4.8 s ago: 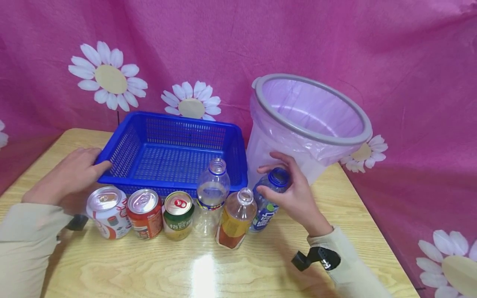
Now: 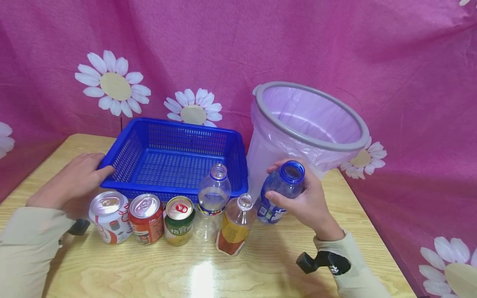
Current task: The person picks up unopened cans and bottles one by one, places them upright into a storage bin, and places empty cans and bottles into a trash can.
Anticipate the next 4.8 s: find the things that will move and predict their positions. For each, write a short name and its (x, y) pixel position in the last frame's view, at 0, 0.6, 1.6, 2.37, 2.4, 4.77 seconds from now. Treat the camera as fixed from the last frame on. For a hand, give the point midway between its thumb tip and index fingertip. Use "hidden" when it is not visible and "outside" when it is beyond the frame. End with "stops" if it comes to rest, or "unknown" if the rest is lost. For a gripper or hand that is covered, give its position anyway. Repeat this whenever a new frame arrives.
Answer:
blue plastic bottle: (279, 195) (289, 193) (311, 181) (332, 163) (334, 162) hidden
right hand: (274, 179) (282, 180) (302, 162) (324, 140) (326, 138) unknown

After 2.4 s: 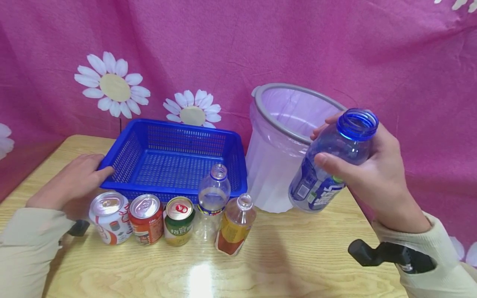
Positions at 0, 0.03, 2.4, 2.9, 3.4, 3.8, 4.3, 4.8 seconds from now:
blue plastic bottle: (329, 163) (331, 162) hidden (386, 85) (376, 86) (354, 98) (338, 108) (329, 114)

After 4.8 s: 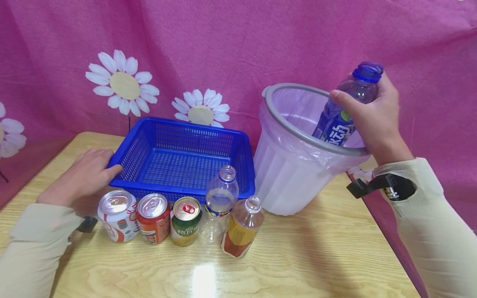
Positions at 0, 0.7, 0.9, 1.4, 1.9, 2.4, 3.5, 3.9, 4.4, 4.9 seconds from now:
blue plastic bottle: (343, 116) (339, 120) (340, 121) (342, 119) (343, 119) (339, 124) (322, 126) (298, 126) hidden hidden
right hand: (338, 89) (334, 93) (335, 93) (340, 90) (342, 90) (332, 95) (312, 110) (309, 113) (312, 109) (317, 104)

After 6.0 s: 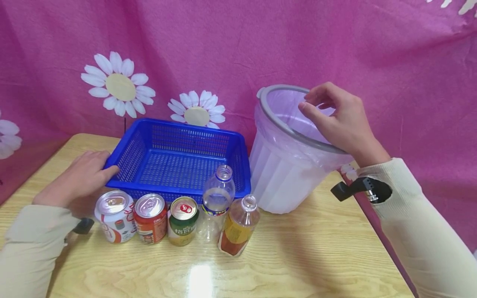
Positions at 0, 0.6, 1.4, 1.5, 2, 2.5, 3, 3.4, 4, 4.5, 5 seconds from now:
right hand: (305, 105) (295, 113) (281, 122) (279, 125) (269, 139) (264, 155) (261, 165) (258, 171) (247, 189) (244, 196) (243, 201)

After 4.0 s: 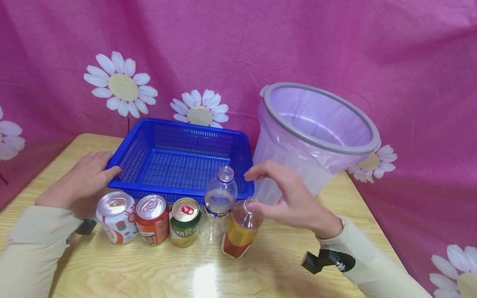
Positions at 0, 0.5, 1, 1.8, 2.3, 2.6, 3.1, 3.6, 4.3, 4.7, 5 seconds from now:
right hand: (250, 191) (246, 198) (246, 204) (243, 211) (242, 215) stops

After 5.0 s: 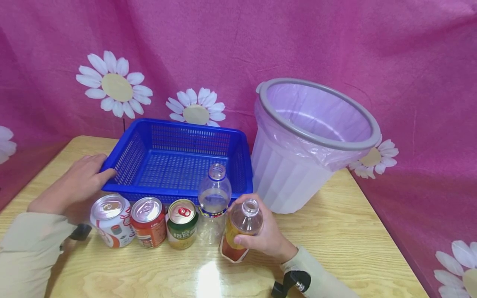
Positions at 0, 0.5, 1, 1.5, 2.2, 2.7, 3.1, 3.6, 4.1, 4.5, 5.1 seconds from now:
clear bottle with yellow and red label: (241, 231) (241, 231) (241, 231) (241, 231) (242, 233) (245, 231) (247, 229) (251, 223) (255, 219) (261, 213) (265, 210)

